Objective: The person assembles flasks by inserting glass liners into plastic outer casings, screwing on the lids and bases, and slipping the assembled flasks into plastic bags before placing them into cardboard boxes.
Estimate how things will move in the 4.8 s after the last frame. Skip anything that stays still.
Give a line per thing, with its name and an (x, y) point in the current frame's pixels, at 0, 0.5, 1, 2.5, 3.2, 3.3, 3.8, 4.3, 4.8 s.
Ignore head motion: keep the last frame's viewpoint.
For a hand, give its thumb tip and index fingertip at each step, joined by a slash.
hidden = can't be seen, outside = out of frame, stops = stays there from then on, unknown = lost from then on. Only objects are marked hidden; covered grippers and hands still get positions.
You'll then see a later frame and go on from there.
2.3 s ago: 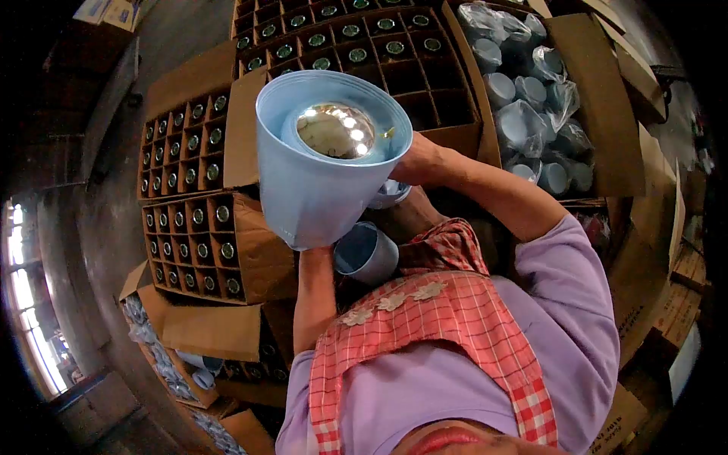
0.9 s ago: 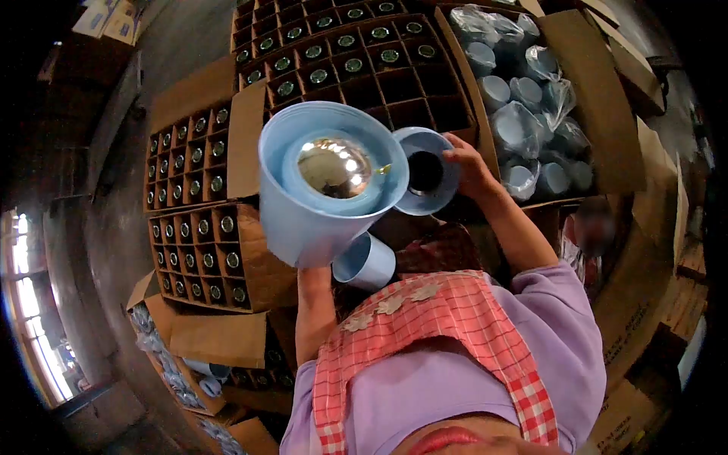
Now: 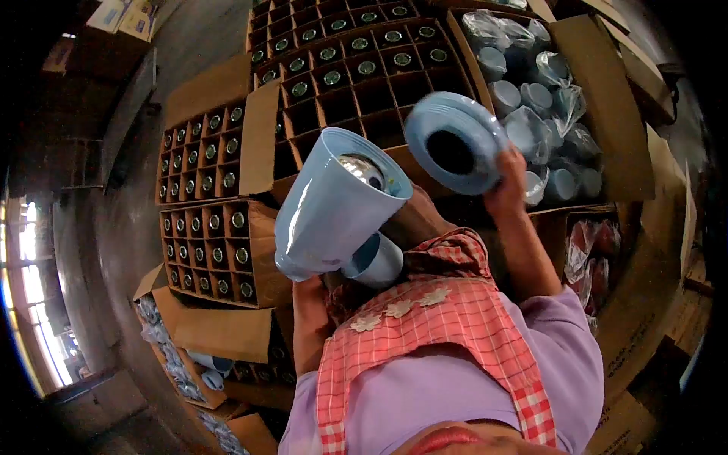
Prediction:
light blue flask casing with handle: (336, 207) (341, 198) (341, 198) (346, 198) (343, 192) (346, 188) (348, 195) (341, 202) (361, 247)
light blue round flask base: (455, 143) (383, 144) (382, 149) (396, 126) (392, 133) (395, 123) (405, 128) (399, 159) (445, 225)
left hand: (302, 231)/(301, 217) (307, 230)/(308, 216) (309, 231)/(309, 216) (293, 233)/(287, 217) (293, 233)/(285, 220) (301, 230)/(290, 217) (285, 228)/(281, 214) (294, 227)/(293, 214) (290, 252)/(291, 236)
right hand: (504, 152)/(484, 133) (402, 199)/(390, 148) (411, 212)/(395, 154) (418, 135)/(409, 136) (424, 147)/(397, 125) (425, 151)/(397, 128) (419, 132)/(396, 135) (413, 163)/(398, 145) (454, 233)/(439, 235)

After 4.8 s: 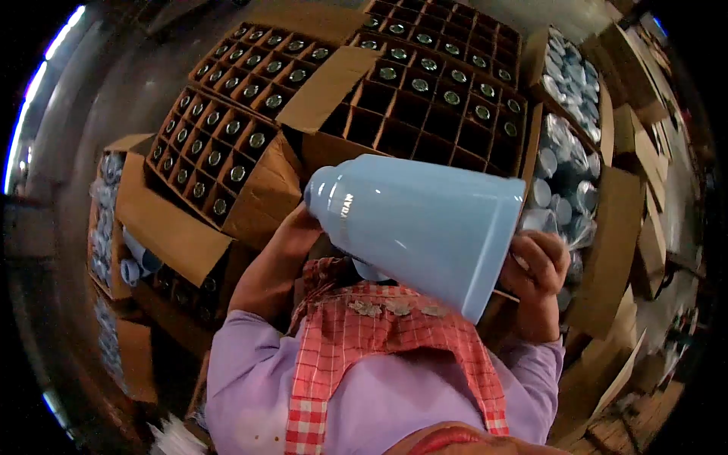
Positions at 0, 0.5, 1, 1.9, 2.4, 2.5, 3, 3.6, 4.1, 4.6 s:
light blue flask casing with handle: (415, 227) (439, 211) (432, 202) (430, 200) (427, 203) (433, 201) (440, 184) (391, 189) (342, 157) (350, 155)
light blue round flask base: (500, 248) (539, 226) (540, 200) (527, 185) (533, 201) (539, 201) (512, 156) (411, 128) (344, 122) (295, 122)
small light blue cup lid: (370, 271) (370, 271) (370, 271) (370, 271) (370, 271) (370, 271) (370, 271) (370, 271) (371, 245) (418, 194)
left hand: (331, 193)/(340, 180) (336, 189)/(347, 174) (332, 194)/(335, 164) (342, 199)/(341, 174) (352, 182)/(361, 172) (353, 177)/(362, 166) (377, 199)/(371, 172) (332, 181)/(343, 165) (313, 190)/(327, 184) (337, 198)/(340, 184)
right hand: (498, 259)/(497, 252) (537, 225)/(543, 210) (529, 222)/(543, 195) (534, 188)/(518, 168) (519, 190)/(519, 181) (522, 193)/(520, 183) (527, 151)/(511, 154) (446, 133)/(438, 127) (371, 273)/(393, 218) (410, 221)/(439, 170)

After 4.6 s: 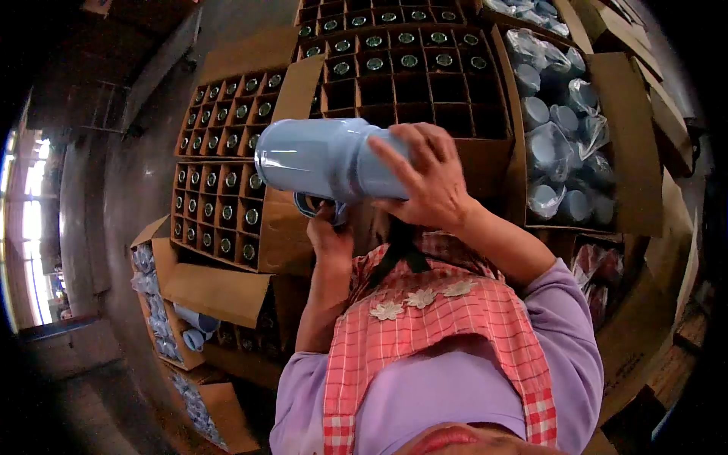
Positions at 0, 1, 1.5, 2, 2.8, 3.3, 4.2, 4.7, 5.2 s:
light blue flask casing with handle: (324, 159) (352, 196) (335, 208) (371, 188) (371, 188) (371, 188) (371, 188) (379, 164) (439, 169)
light blue round flask base: (262, 155) (331, 143) (304, 146) (357, 132) (357, 132) (357, 132) (357, 132) hidden hidden
small light blue cup lid: (389, 166) (392, 267) (385, 269) hidden hidden hidden hidden hidden hidden
clear plastic bag: hidden hidden hidden (415, 87) (367, 71) (333, 72) (356, 91) (390, 100) (486, 119)
left hand: (330, 201)/(328, 188) (301, 211)/(306, 202) (295, 198)/(301, 195) (353, 119)/(358, 112) (315, 97)/(320, 88) (356, 86)/(353, 86) (319, 124)/(317, 127) (338, 229)/(339, 231) (379, 266)/(384, 256)
right hand: (389, 195)/(382, 136) (484, 219)/(488, 217) (474, 245)/(475, 242) (427, 79)/(422, 80) (404, 65)/(392, 64) (377, 45)/(371, 50) (398, 83)/(396, 87) (440, 210)/(431, 210) (391, 170)/(390, 166)

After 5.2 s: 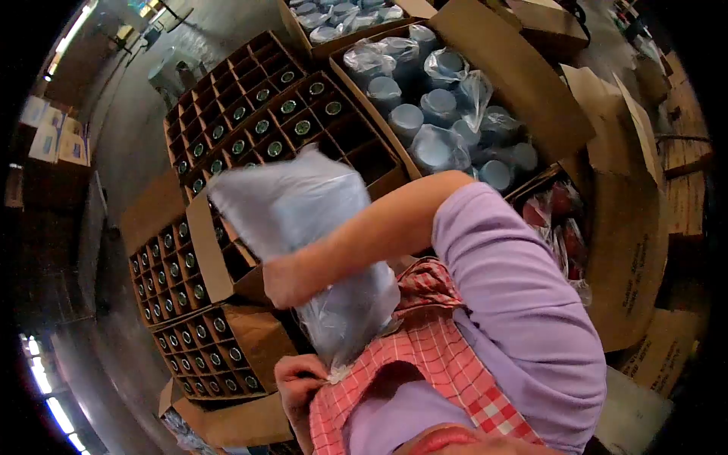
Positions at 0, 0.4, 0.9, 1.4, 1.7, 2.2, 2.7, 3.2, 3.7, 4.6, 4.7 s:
light blue flask casing with handle: (336, 262) (362, 85) (407, 60) (389, 47) (389, 47) (389, 47) (389, 47) hidden hidden hidden hidden
clear plastic bag: (318, 245) (375, 83) (406, 56) (391, 48) (391, 48) (391, 48) (391, 48) hidden hidden hidden hidden
light blue flask casing with handle: (383, 92) (383, 92) (383, 92) (383, 92) (383, 92) (382, 60) (291, 215) (310, 282) (313, 276) (319, 298) (319, 303)
clear plastic bag: hidden hidden hidden hidden hidden (372, 59) (301, 226) (292, 298) (258, 143) hidden hidden
light blue round flask base: hidden hidden hidden hidden hidden hidden hidden hidden (259, 249) (245, 286) (234, 295)
left hand: (323, 383)/(322, 375) (307, 292)/(303, 270) (319, 248)/(316, 234) (322, 242)/(320, 230) (325, 248)/(323, 236) (304, 202)/(308, 198) (257, 232)/(265, 216) (261, 311)/(257, 307) (226, 278)/(239, 257) (214, 310)/(230, 273) (209, 292)/(237, 245)
right hand: (297, 291)/(294, 289) (415, 85)/(407, 73) (415, 85)/(420, 80) (386, 99)/(377, 87) (379, 94)/(378, 90) (370, 72)/(367, 71) (394, 316)/(373, 315) (319, 294)/(271, 220) (302, 52)/(272, 65) (250, 309)/(249, 283) (246, 326)/(236, 293)

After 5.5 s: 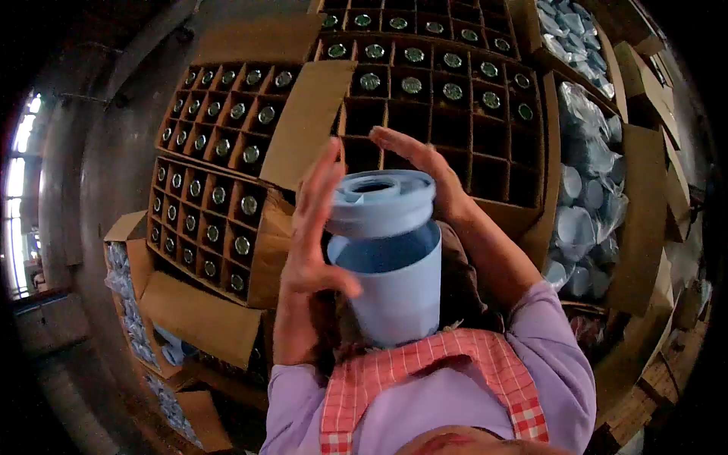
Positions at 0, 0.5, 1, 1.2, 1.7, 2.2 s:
light blue round flask base: (380, 201) (326, 174) (271, 168) (262, 186) (263, 248) (299, 295)
silvery glass liner: hidden hidden (316, 119) (326, 103) (420, 203) (458, 280)
left hand: (375, 301)/(356, 172) (330, 189)/(310, 166) (251, 186)/(263, 169) (291, 182)/(302, 156) (326, 203)/(359, 153) (355, 279)/(408, 277)
right hand: (429, 152)/(382, 136) (329, 119)/(324, 108) (330, 122)/(314, 102) (353, 120)/(329, 89) (470, 228)/(442, 105) (482, 303)/(451, 261)

